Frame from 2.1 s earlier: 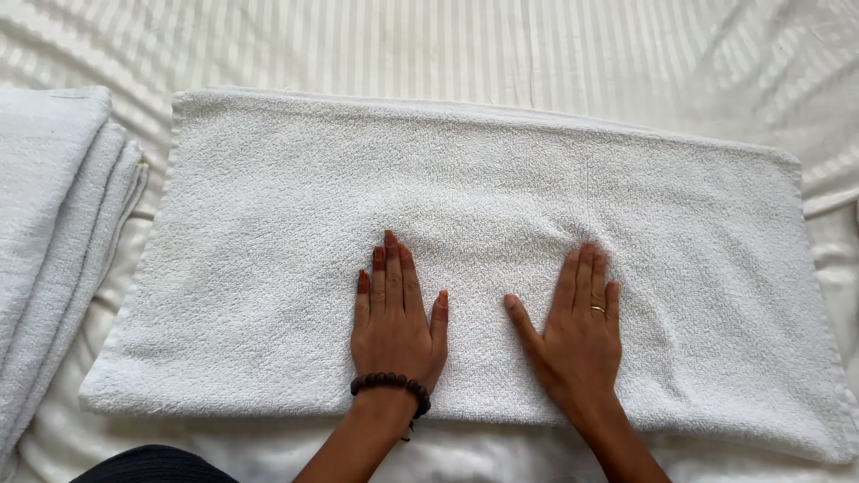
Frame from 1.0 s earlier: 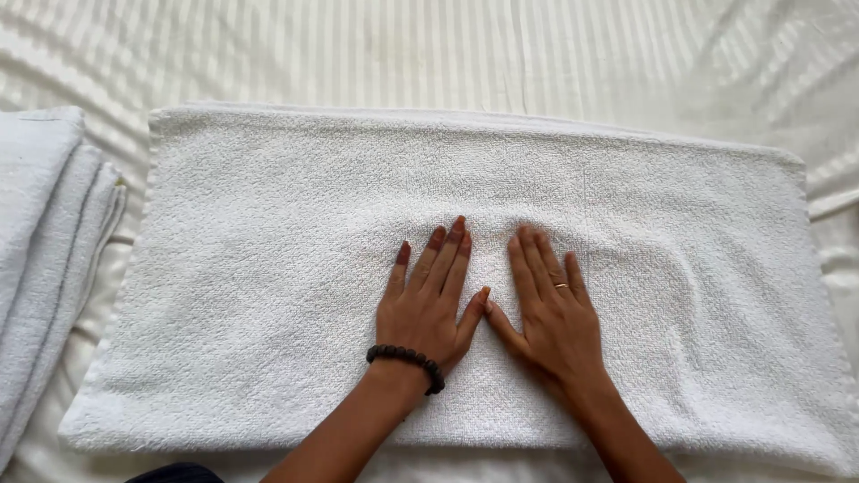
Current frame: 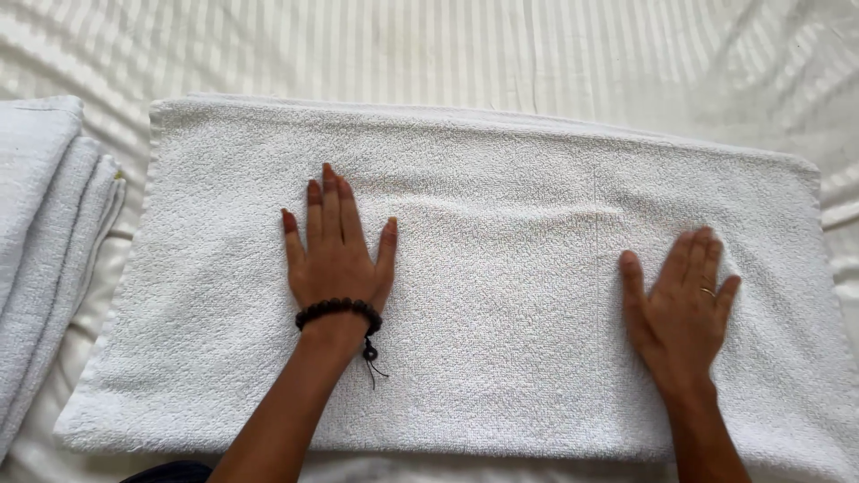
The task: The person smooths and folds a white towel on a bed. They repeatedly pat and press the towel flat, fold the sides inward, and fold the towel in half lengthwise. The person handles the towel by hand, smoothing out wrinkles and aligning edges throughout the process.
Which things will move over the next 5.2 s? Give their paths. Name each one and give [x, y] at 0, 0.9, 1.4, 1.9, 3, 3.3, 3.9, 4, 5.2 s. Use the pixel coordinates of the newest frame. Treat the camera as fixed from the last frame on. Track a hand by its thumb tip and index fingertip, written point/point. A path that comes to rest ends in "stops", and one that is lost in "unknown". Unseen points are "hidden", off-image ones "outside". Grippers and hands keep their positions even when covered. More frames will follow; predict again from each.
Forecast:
left hand: [393, 223]/[337, 177] [486, 275]/[449, 211] [414, 233]/[366, 181] [492, 287]/[487, 235] [485, 169]/[440, 125] [469, 154]/[422, 120] [505, 155]/[483, 108] [534, 177]/[521, 132] [436, 154]/[417, 115]
right hand: [628, 259]/[693, 233] [536, 291]/[584, 229] [612, 271]/[678, 232] [497, 307]/[504, 258] [552, 170]/[616, 144] [595, 163]/[663, 148] [627, 157]/[664, 113] [577, 166]/[596, 119] [583, 175]/[611, 141]

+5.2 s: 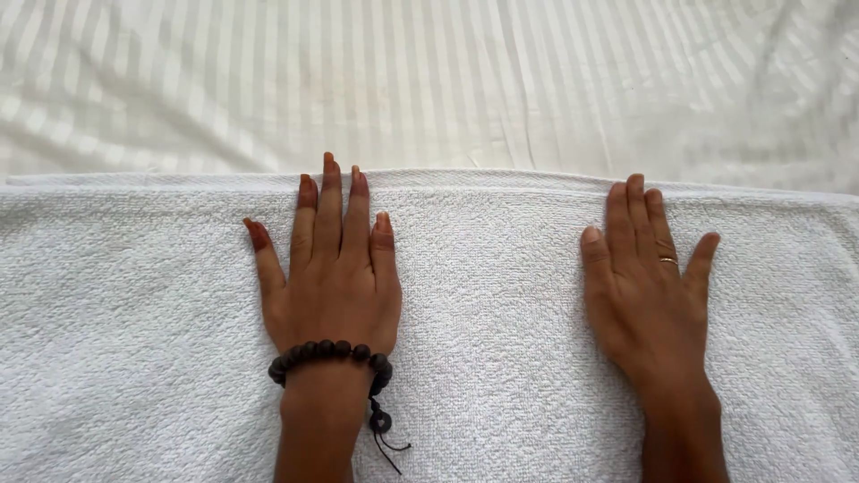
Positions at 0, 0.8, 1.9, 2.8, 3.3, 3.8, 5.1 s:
left hand: [383, 226]/[353, 168] [300, 218]/[229, 168] [492, 301]/[475, 215] outside/[368, 362] [512, 444]/[489, 345] outside/[488, 355] [471, 436]/[489, 358]
right hand: [591, 237]/[620, 184] [742, 245]/[811, 216] [484, 330]/[551, 234] outside/[623, 369] [555, 418]/[605, 319] [520, 471]/[572, 335] outside

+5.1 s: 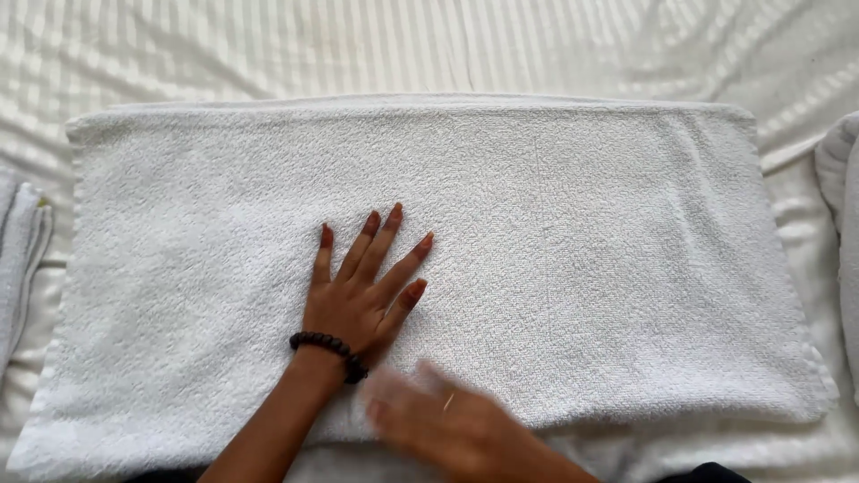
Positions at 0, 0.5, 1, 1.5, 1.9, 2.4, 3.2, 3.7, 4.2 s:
left hand: [419, 288]/[430, 239] [410, 280]/[425, 235] [403, 275]/[424, 232] [402, 280]/[424, 236] [404, 281]/[426, 237] [403, 291]/[414, 241] [353, 358]/[339, 299] [142, 296]/[82, 266] [287, 296]/[228, 244]
right hand: [410, 476]/[372, 417] [402, 374]/[421, 286] [398, 371]/[416, 287] [397, 378]/[416, 292] [398, 378]/[416, 293] [400, 380]/[416, 295] [365, 361]/[388, 298] [468, 344]/[524, 289] [308, 305]/[322, 249]

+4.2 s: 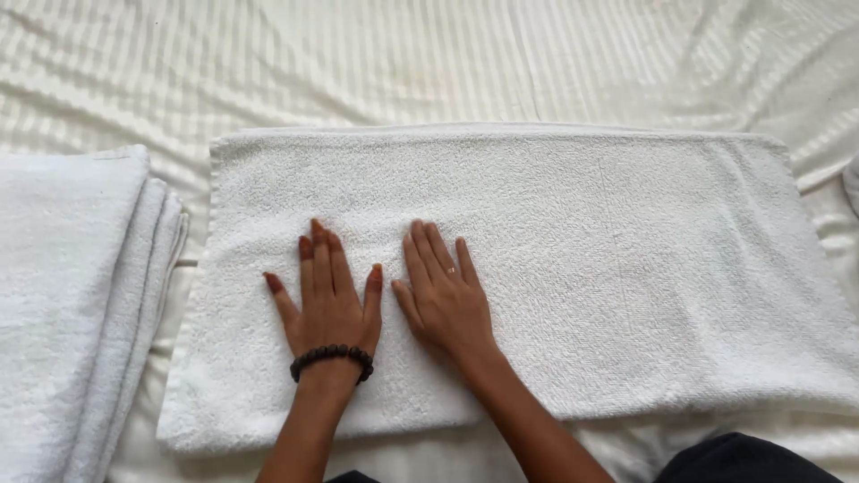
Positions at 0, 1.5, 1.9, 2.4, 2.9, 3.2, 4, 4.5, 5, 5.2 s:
left hand: [381, 272]/[333, 226] [343, 247]/[299, 214] [345, 248]/[299, 214] [346, 248]/[299, 214] [392, 247]/[356, 204] [414, 275]/[404, 229] [375, 267]/[368, 221] [315, 277]/[295, 233] [305, 270]/[287, 238] [294, 249]/[266, 230]
right hand: [397, 281]/[410, 232] [346, 240]/[327, 199] [410, 193]/[416, 143] [593, 177]/[622, 134] [534, 223]/[570, 177] [421, 294]/[438, 238] [433, 292]/[450, 224] [338, 459]/[324, 389] [341, 264]/[360, 193] [279, 351]/[289, 282]

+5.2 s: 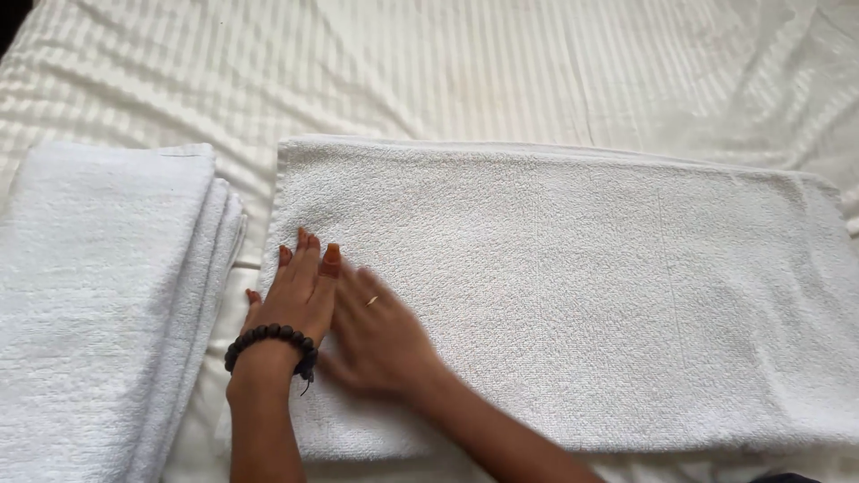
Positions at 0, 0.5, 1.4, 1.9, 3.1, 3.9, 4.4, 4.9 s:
left hand: [340, 254]/[306, 231] [367, 255]/[315, 230] [384, 297]/[282, 235] [362, 251]/[275, 235] [409, 245]/[317, 234] [402, 271]/[314, 264] [324, 266]/[269, 244] [349, 261]/[275, 255]
right hand: [316, 356]/[327, 286] [403, 329]/[426, 273] [236, 224]/[263, 185] [469, 211]/[536, 186] [327, 241]/[307, 213] [302, 155]/[320, 118] [310, 259]/[287, 225] [284, 188]/[279, 144]

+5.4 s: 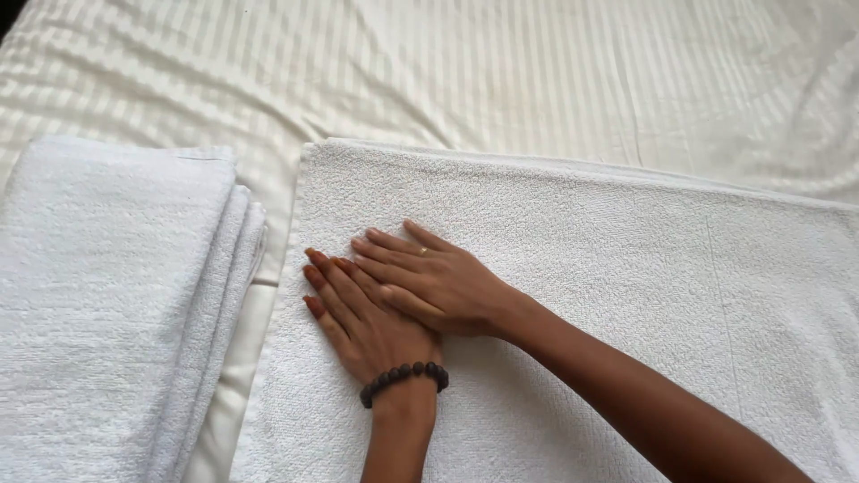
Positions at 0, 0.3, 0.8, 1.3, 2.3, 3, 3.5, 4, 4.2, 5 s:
left hand: [408, 280]/[330, 256] [411, 290]/[339, 264] [467, 312]/[402, 281] [418, 287]/[356, 251] [463, 281]/[393, 247] [554, 353]/[505, 298] [470, 296]/[428, 244] [468, 296]/[427, 244] [469, 297]/[428, 244] [502, 322]/[475, 267]
right hand: [381, 292]/[353, 251] [378, 260]/[352, 216] [348, 188]/[343, 137] [441, 313]/[412, 264] [482, 299]/[475, 248] [488, 193]/[482, 153] [512, 363]/[522, 307] [691, 378]/[738, 348] [695, 379]/[749, 354] [563, 435]/[561, 361]

